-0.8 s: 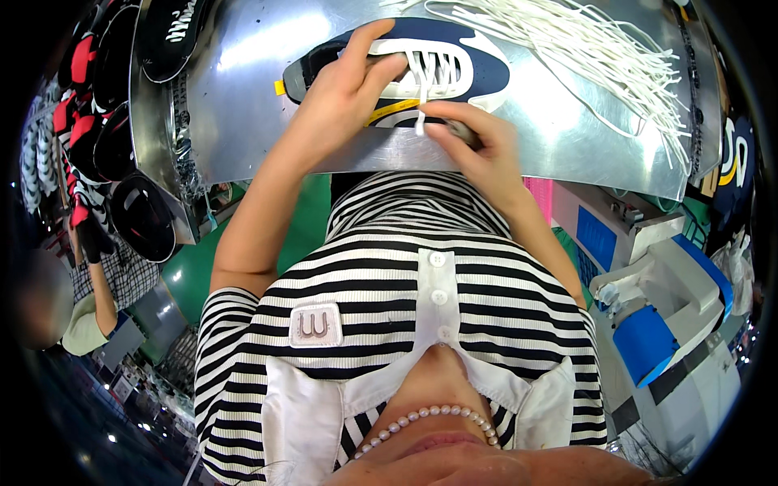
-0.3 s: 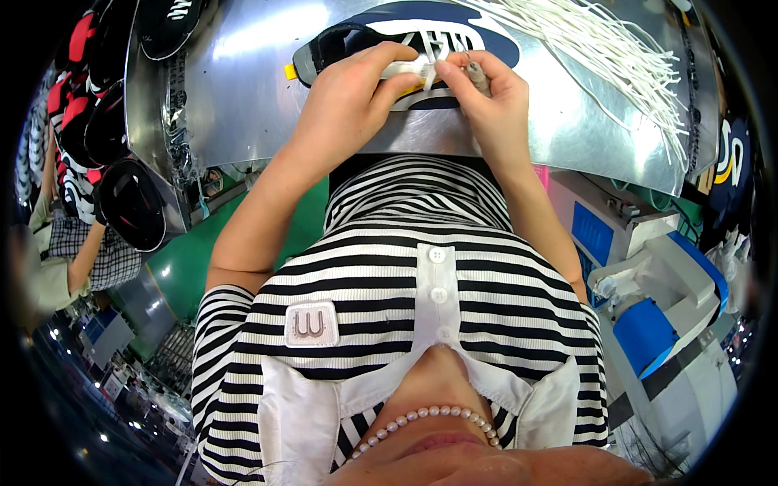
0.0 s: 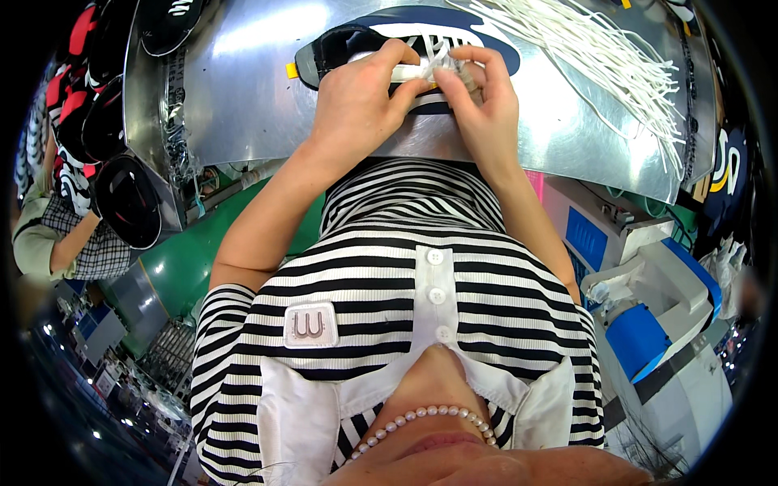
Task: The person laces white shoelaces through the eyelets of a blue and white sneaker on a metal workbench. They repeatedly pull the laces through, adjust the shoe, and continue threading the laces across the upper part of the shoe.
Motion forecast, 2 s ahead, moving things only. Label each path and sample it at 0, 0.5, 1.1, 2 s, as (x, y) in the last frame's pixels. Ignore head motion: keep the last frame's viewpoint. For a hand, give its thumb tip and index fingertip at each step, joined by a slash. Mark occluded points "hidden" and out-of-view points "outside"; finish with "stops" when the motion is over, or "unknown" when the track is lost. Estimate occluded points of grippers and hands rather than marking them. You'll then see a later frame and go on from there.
navy and white sneaker: (407, 55) (417, 53) (408, 77) (148, 38)
white shoelace: (434, 56) (443, 58) (450, 77) hidden
small metal lacing tool: (468, 80) (489, 66) (510, 53) (512, 10)
left hand: (421, 84)/(407, 65) (428, 102)/(430, 77) (401, 122)/(394, 97) outside/(195, 3)
right hand: (440, 75)/(448, 67) (436, 84)/(446, 85) (489, 42)/(497, 36) (485, 1)/outside

